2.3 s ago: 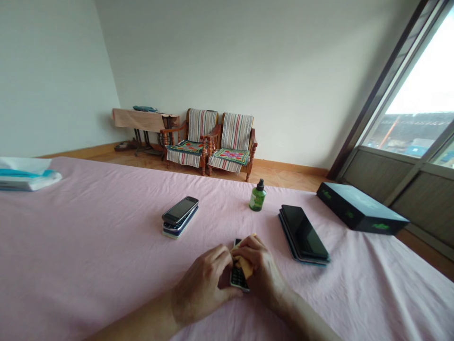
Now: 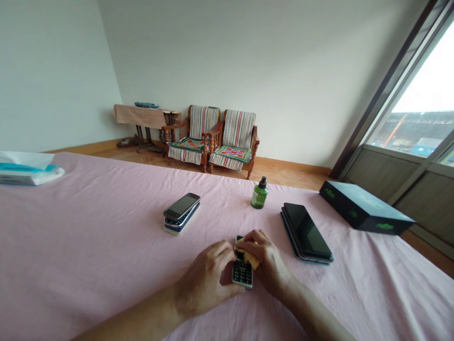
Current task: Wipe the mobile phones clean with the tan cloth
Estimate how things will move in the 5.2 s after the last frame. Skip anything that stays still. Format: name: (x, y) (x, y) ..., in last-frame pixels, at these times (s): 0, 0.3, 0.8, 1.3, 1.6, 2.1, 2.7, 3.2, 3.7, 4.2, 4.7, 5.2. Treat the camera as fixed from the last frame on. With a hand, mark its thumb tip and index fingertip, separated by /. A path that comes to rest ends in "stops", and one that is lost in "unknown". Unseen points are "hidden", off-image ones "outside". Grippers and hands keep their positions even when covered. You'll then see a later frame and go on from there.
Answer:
tan cloth: (250, 258) (245, 248) (250, 251) (248, 249) (250, 250) (257, 251) (258, 254) (260, 264) (256, 282) (254, 282) (254, 284) (258, 286)
left hand: (240, 291)/(241, 271) (243, 289)/(246, 267) (242, 292)/(244, 270) (243, 293)/(246, 267) (242, 292)/(244, 269) (245, 293)/(245, 268) (246, 291)/(246, 269) (245, 290)/(247, 258) (243, 287)/(247, 253) (244, 287)/(247, 251) stops
right hand: (244, 252)/(233, 250) (242, 243)/(234, 246) (243, 245)/(239, 250) (244, 242)/(237, 249) (246, 244)/(237, 248) (253, 244)/(248, 253) (254, 247)/(249, 258) (257, 260)/(246, 269) (246, 274)/(240, 291) (244, 273)/(237, 289) (247, 277)/(238, 296) (255, 284)/(245, 299)

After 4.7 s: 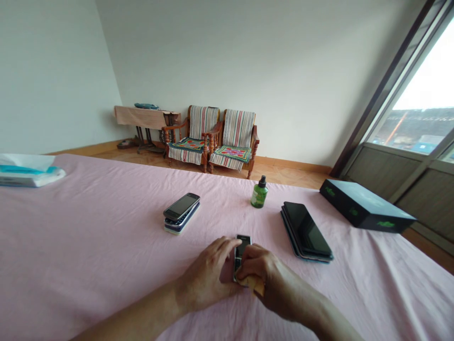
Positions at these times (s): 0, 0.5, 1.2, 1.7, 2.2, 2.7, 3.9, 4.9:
tan cloth: (254, 283) (257, 285) (251, 275) (250, 274) (250, 274) (253, 271) stops
left hand: (240, 286)/(247, 249) (239, 287)/(245, 248) (240, 286)/(247, 250) (240, 287)/(247, 251) (240, 286)/(247, 251) (243, 287)/(248, 254) (246, 288)/(249, 252) (247, 293)/(247, 250)
right hand: (247, 276)/(238, 295) (255, 282)/(244, 298) (245, 269)/(236, 280) (248, 271)/(235, 279) (249, 269)/(237, 277) (250, 269)/(238, 277) (249, 266)/(238, 272) (250, 267)/(238, 277)

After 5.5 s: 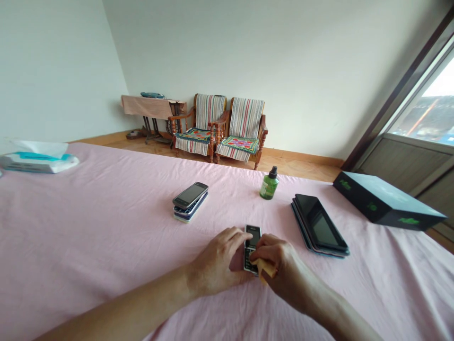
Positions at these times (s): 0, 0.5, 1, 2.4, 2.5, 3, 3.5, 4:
tan cloth: (265, 267) (274, 258) (276, 266) (274, 266) (275, 270) (275, 272) (273, 267) (271, 267)
left hand: (253, 279)/(256, 242) (254, 282)/(256, 242) (255, 280)/(256, 242) stops
right hand: (266, 263)/(254, 276) (271, 255)/(258, 263) (277, 263)/(260, 273) (267, 255)/(257, 265) (267, 258)/(258, 270) (267, 259)/(254, 266) (267, 257)/(252, 260) (267, 259)/(251, 259)

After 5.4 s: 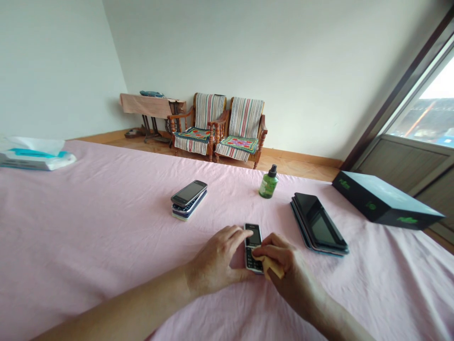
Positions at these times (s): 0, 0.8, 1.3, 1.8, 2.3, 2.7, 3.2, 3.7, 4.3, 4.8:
tan cloth: (272, 266) (277, 270) (278, 268) (271, 268) (262, 268) (277, 268) (285, 266) (279, 271) (271, 270) (270, 272)
right hand: (265, 260)/(250, 261) (271, 264)/(257, 271) (273, 264)/(257, 266) (266, 263)/(250, 266) (256, 261)/(245, 269) (274, 268)/(255, 266) (282, 264)/(266, 265) (275, 269)/(258, 269) (268, 267)/(251, 269) (264, 266)/(247, 270)

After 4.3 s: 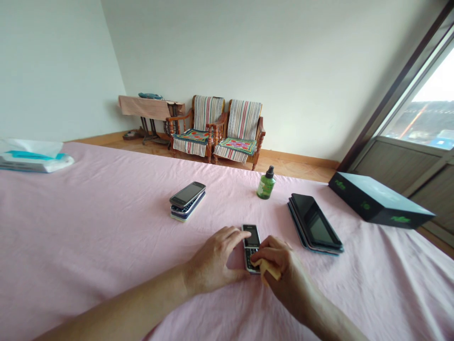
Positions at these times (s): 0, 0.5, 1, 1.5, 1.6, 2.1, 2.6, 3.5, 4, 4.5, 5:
tan cloth: (268, 269) (267, 271) (271, 270) (266, 274) (263, 274) (284, 264) (277, 263) (278, 271) (268, 272) (266, 272) (275, 271)
right hand: (266, 267)/(249, 269) (261, 266)/(245, 270) (265, 264)/(257, 271) (257, 260)/(250, 278) (255, 260)/(247, 278) (279, 256)/(274, 268) (270, 256)/(260, 261) (270, 260)/(263, 275) (261, 262)/(252, 273) (257, 261)/(250, 276) (269, 265)/(257, 272)

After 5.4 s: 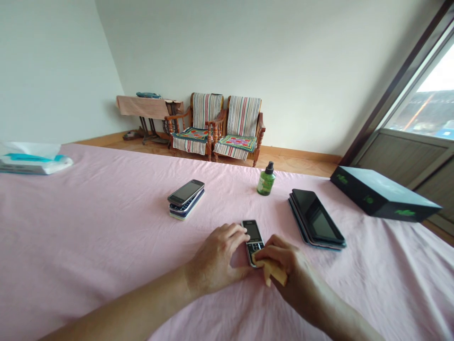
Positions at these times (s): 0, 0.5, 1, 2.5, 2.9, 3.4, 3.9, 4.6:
tan cloth: (273, 271) (288, 257) (278, 268) (275, 270) (265, 268) (262, 269) (289, 260) (274, 278)
left hand: (257, 276)/(255, 242) (253, 269)/(253, 240) (252, 267)/(254, 239) stops
right hand: (262, 261)/(253, 273) (284, 256)/(273, 257) (271, 260)/(260, 270) (269, 264)/(257, 270) (258, 259)/(247, 269) (254, 259)/(247, 272) (281, 259)/(273, 265) (262, 263)/(260, 282)

